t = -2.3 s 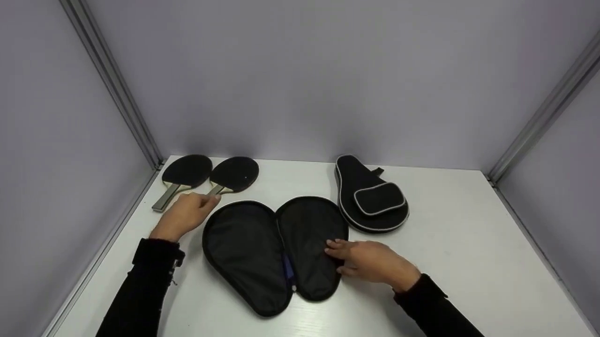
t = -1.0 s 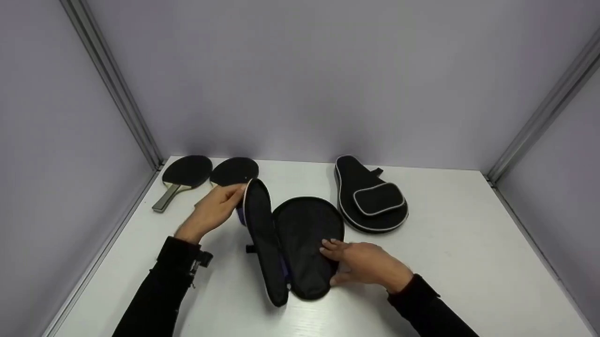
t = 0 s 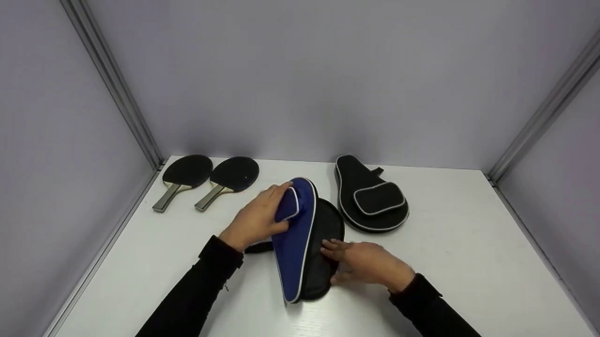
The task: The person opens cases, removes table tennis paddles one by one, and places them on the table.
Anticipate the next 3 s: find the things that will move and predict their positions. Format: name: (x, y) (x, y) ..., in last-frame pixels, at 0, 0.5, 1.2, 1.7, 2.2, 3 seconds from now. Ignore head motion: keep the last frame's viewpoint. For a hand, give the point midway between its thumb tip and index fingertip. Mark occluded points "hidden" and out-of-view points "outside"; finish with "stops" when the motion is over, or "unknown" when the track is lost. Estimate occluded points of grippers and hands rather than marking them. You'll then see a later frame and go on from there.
blue paddle case: (299, 240) (282, 249) (247, 263) (218, 270) (203, 274) (204, 274)
left hand: (290, 201) (285, 210) (259, 224) (240, 235) (230, 244) (247, 242)
right hand: (328, 263) (332, 257) (334, 255) (336, 252) (358, 222) (391, 206)

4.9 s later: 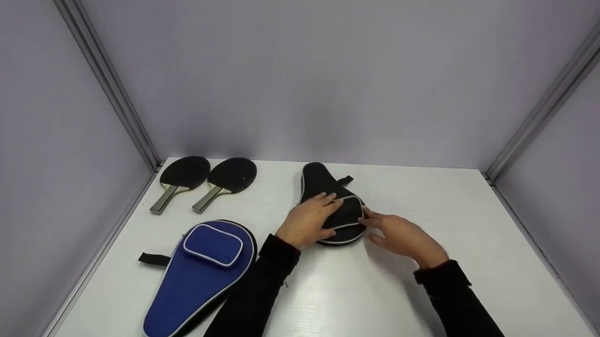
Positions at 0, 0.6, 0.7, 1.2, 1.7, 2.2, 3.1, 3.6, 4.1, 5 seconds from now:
black paddle case: (333, 204) (334, 207) (334, 209) (337, 217) (336, 213) (335, 209) (335, 208) (335, 212) (344, 226) (346, 226)
left hand: (339, 214) (338, 215) (339, 218) (340, 227) (339, 220) (337, 213) (340, 215) (348, 216) (360, 228) (337, 229)
right hand: (364, 226) (374, 218) (375, 222) (377, 233) (380, 230) (377, 233) (369, 244) (382, 237) (398, 226) (394, 225)

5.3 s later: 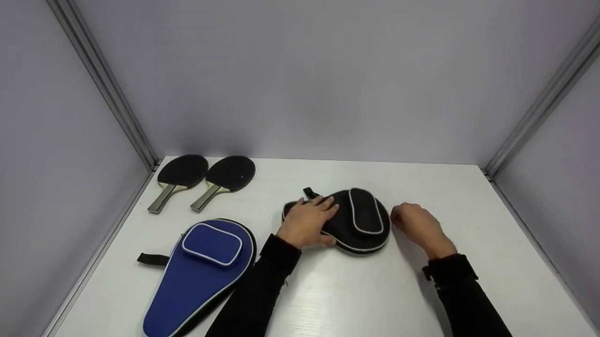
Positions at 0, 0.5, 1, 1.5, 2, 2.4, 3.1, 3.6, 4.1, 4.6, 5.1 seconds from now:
black paddle case: (343, 219) (341, 211) (341, 202) (341, 199) (340, 199) (342, 199) (343, 210) (350, 232) (350, 232) (348, 226) (345, 220)
left hand: (337, 221) (337, 213) (337, 206) (338, 201) (337, 201) (337, 202) (343, 225) (359, 252) (359, 250) (358, 243) (357, 236)
right hand: (393, 220) (390, 221) (386, 223) (382, 223) (372, 227) (370, 226) (386, 223) (391, 221) (390, 220) (387, 221) (382, 224)

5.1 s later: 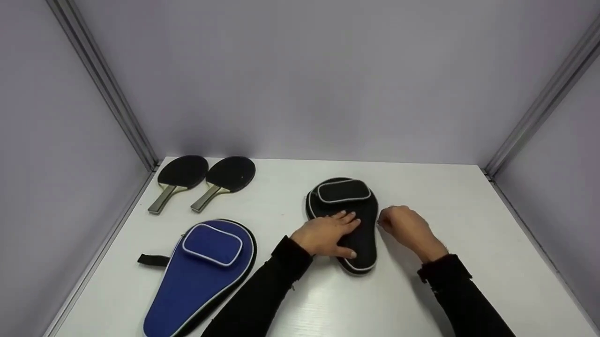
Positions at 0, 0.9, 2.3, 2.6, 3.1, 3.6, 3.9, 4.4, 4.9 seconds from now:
black paddle case: (345, 220) (340, 208) (336, 203) (333, 203) stops
right hand: (382, 225) (378, 229) (376, 245) (381, 242) (384, 243) (378, 250) (370, 252) (358, 250) (352, 247)

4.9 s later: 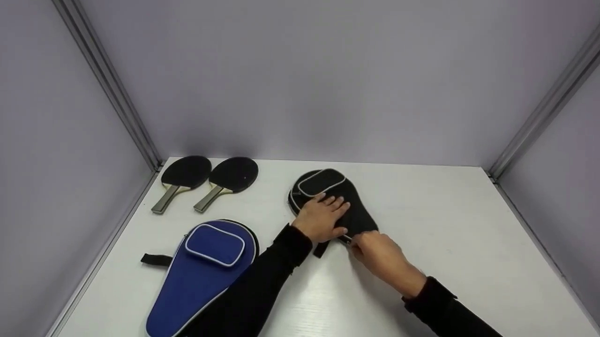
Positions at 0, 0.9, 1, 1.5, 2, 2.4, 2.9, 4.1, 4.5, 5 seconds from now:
black paddle case: (332, 206) (337, 228) (337, 229) (336, 230) (336, 231) (334, 231) (332, 231) (331, 227) (327, 230) (317, 234)
left hand: (350, 214) (339, 241) (338, 243) (350, 257) (349, 258) (346, 256) (342, 251) (322, 242) (320, 239) (310, 241)
right hand: (354, 248) (375, 229) (376, 228) (380, 228) (378, 230) (372, 232) (368, 235) (372, 239) (378, 237) (379, 236)

